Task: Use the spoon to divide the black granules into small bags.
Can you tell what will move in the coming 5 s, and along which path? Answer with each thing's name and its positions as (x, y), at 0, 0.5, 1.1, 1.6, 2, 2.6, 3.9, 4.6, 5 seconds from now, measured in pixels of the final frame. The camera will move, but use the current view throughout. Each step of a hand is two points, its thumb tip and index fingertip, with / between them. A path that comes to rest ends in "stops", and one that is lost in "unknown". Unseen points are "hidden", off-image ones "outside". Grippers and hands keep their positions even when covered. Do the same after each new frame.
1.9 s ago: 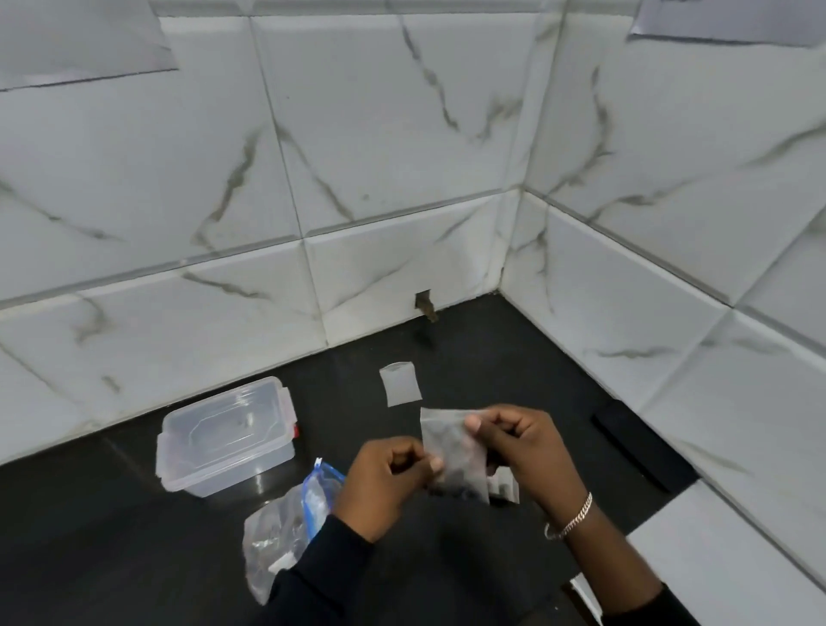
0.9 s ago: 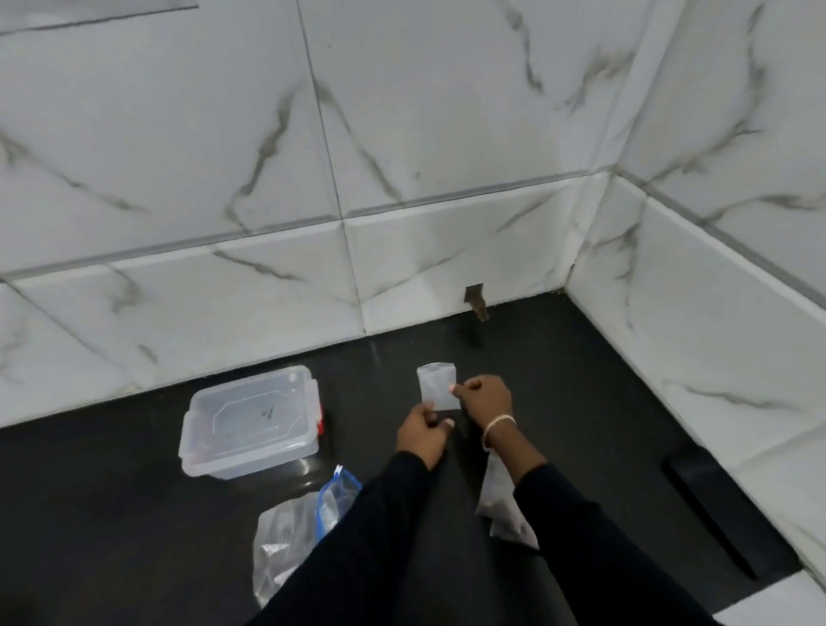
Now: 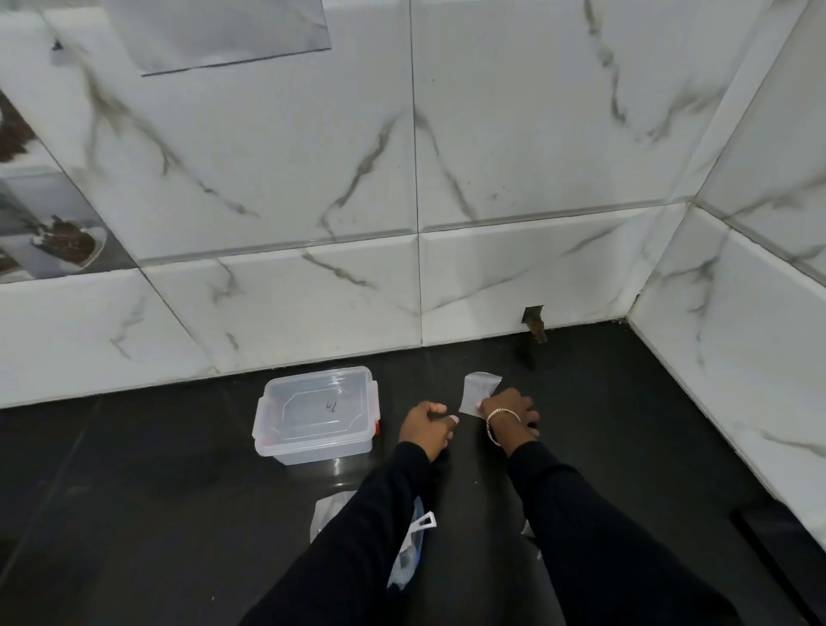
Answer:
small clear plastic pouch: (479, 394) (440, 440) (360, 509) (343, 532) (332, 541) outside outside (320, 592) outside
clear bag with blue zipper: (368, 532) (368, 532) (368, 532) (368, 532) (368, 532) (368, 532) (350, 556) (345, 555) (327, 561)
white plastic measuring spoon: (421, 524) (421, 524) (421, 524) (421, 524) (421, 524) (417, 534) (400, 537) (396, 546) (380, 531)
left hand: (454, 422)/(448, 415) (429, 405)/(415, 412) (371, 491)/(354, 499) (339, 537)/(359, 550) (314, 525)/(341, 514) outside (300, 625)/(321, 616) (299, 584)/(315, 578) (291, 612)/(313, 614)
right hand: (482, 407)/(499, 403) (463, 459)/(461, 451) (368, 527)/(375, 512) (385, 514)/(382, 499) (375, 499)/(370, 501) (417, 548)/(427, 551) (405, 533)/(414, 540) (393, 547)/(408, 548) (374, 542)/(392, 556)

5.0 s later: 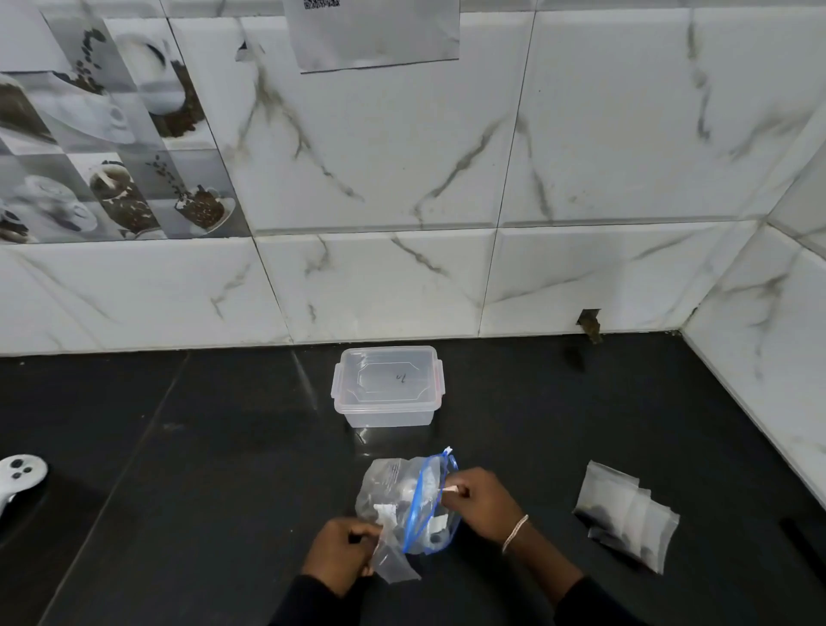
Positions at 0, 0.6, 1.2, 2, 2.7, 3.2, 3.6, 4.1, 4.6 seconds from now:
small clear plastic pouch: (392, 556) (409, 486) (393, 549) (419, 534) (405, 532) (371, 553) (368, 552) (371, 545) (372, 523)
clear bag with blue zipper: (408, 502) (414, 471) (406, 482) (404, 467) (403, 494) (394, 502) (387, 498) stops
white plastic measuring spoon: (447, 489) (447, 483) (448, 478) (426, 500) (447, 523) (439, 518) (433, 514) (425, 509) (422, 508)
left hand: (369, 546)/(389, 549) (386, 476)/(404, 474) (375, 556)/(391, 540) (393, 535)/(419, 529) (379, 522)/(390, 540) (343, 554)/(363, 553) (352, 555)/(368, 546) (355, 547)/(369, 540) (358, 529)/(376, 518)
right hand: (444, 496)/(461, 509) (437, 502)/(434, 500) (457, 474)/(461, 494) (434, 503)/(441, 520) (442, 500)/(455, 510) (429, 524)/(431, 520) (422, 517)/(414, 498) (411, 519)/(409, 502) (418, 515)/(420, 526)

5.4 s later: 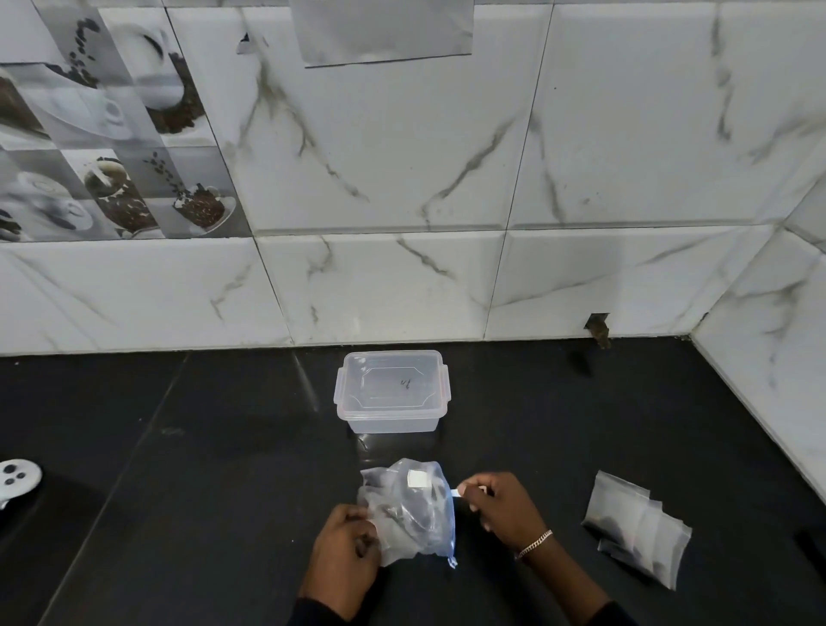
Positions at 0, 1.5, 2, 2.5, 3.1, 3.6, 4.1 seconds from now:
small clear plastic pouch: (391, 538) hidden (414, 533) (350, 559) (361, 584) (377, 544) (390, 525)
clear bag with blue zipper: (412, 510) (411, 518) (411, 518) (411, 518) (397, 518) (400, 511) (418, 503)
white plastic measuring spoon: (454, 493) (457, 534) (492, 484) (449, 508) (432, 478) (439, 492) (452, 494)
left hand: (369, 552)/(377, 554) (431, 511)/(431, 496) (413, 539)/(424, 519) (332, 547)/(336, 522) (340, 564)/(357, 566) (359, 528)/(375, 527) (383, 515)/(395, 510)
right hand: (464, 488)/(459, 499) (456, 563)/(456, 588) (507, 502)/(506, 501) (459, 523)/(456, 519) (436, 501)/(431, 507) (440, 494)/(439, 497) (450, 492)/(448, 477)

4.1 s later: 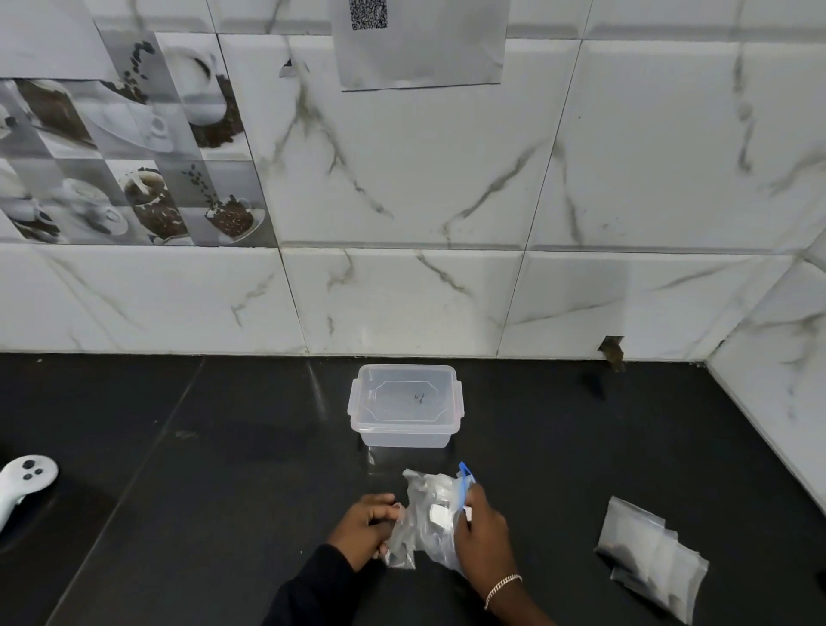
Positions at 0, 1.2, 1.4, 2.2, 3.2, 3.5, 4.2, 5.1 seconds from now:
small clear plastic pouch: (401, 541) (430, 523) (424, 530) (393, 526) (432, 490) (416, 488) (458, 510) (434, 515)
clear bag with blue zipper: (436, 519) (466, 522) (465, 523) (450, 522) (463, 525) (457, 526) (467, 541) (467, 541)
white plastic measuring spoon: (465, 512) hidden hidden hidden hidden (493, 504) (516, 486) (553, 479)
left hand: (394, 530)/(407, 526) (422, 511)/(443, 508) (417, 515)/(434, 514) (396, 489)/(418, 466) (422, 474)/(440, 483) (392, 485)/(411, 484) (445, 509)/(462, 498) (423, 516)/(438, 511)
right hand: (463, 510)/(461, 495) (473, 523)/(464, 517) (474, 517)/(465, 512) (472, 518)/(457, 512) (479, 517)/(468, 511) (492, 512)/(483, 515) (540, 500)/(541, 499) (569, 493)/(567, 491)

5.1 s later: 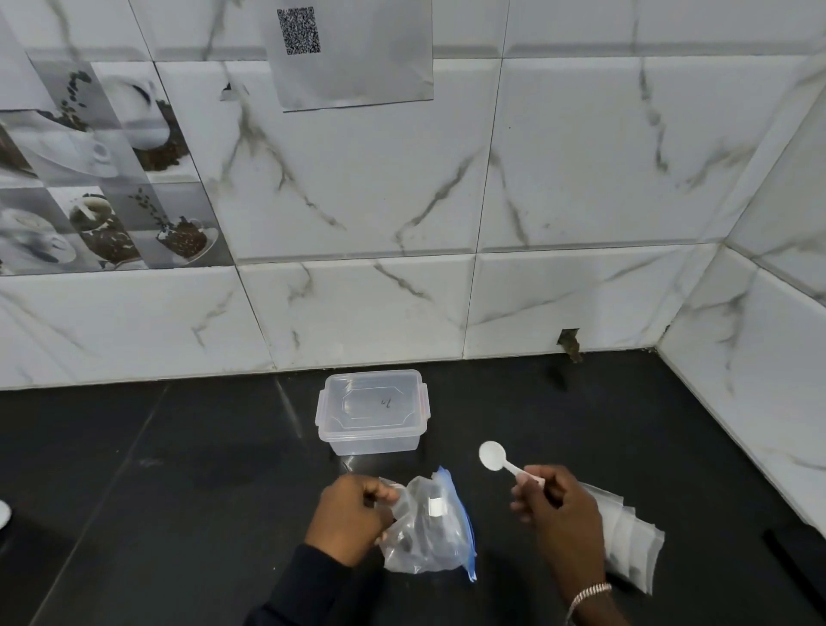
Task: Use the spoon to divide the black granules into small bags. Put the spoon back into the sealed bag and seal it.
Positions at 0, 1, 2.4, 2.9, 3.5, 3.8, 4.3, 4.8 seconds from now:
small clear plastic pouch: (395, 512) (395, 531) (614, 522) (586, 518) stops
clear bag with blue zipper: (429, 528) (429, 528) (429, 528) (414, 522) (413, 544) (416, 519) (422, 488) (417, 479)
white plastic measuring spoon: (508, 466) hidden hidden (435, 528) (433, 526) (474, 450) (479, 407) (463, 410)
left hand: (385, 515)/(400, 508) (380, 534)/(398, 524) (602, 545)/(604, 526) (440, 523)/(431, 493) (392, 512)/(393, 514) (394, 501)/(400, 504) (404, 477)/(406, 473) (397, 461)/(401, 467)
right hand: (524, 478)/(522, 476) (435, 524)/(448, 526) (630, 525)/(643, 511) (446, 525)/(438, 527) (446, 537)/(451, 531) (483, 471)/(481, 470) (486, 428)/(487, 422) (464, 434)/(467, 422)

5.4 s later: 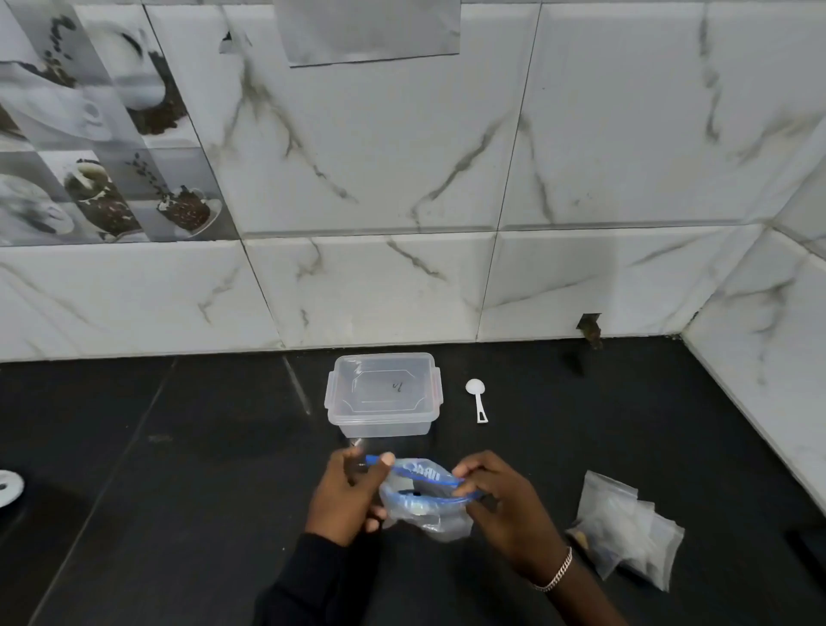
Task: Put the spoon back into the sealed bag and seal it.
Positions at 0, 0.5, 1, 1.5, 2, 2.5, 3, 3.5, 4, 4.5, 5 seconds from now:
clear bag with blue zipper: (425, 498) (430, 521) (432, 532) (430, 552) (400, 549) (420, 507) (434, 504) (433, 501) (418, 499) (443, 535) (462, 546)
left hand: (390, 461)/(374, 456) (387, 495)/(379, 506) (408, 522)/(391, 502) (370, 525)/(389, 512) (357, 500)/(364, 496) (381, 519)/(381, 501) (385, 511)/(378, 468) (388, 469)/(398, 459) (348, 480)/(364, 482) (459, 483)/(455, 460) (454, 480)/(452, 488)
right hand: (471, 504)/(458, 499) (461, 509)/(456, 516) (473, 507)/(473, 503) (487, 506)/(468, 484) (448, 551)/(456, 536) (455, 491)/(470, 499) (482, 457)/(494, 469) (483, 488)/(492, 467) (486, 448)/(475, 440) (452, 480)/(450, 462) (453, 487)/(461, 433)

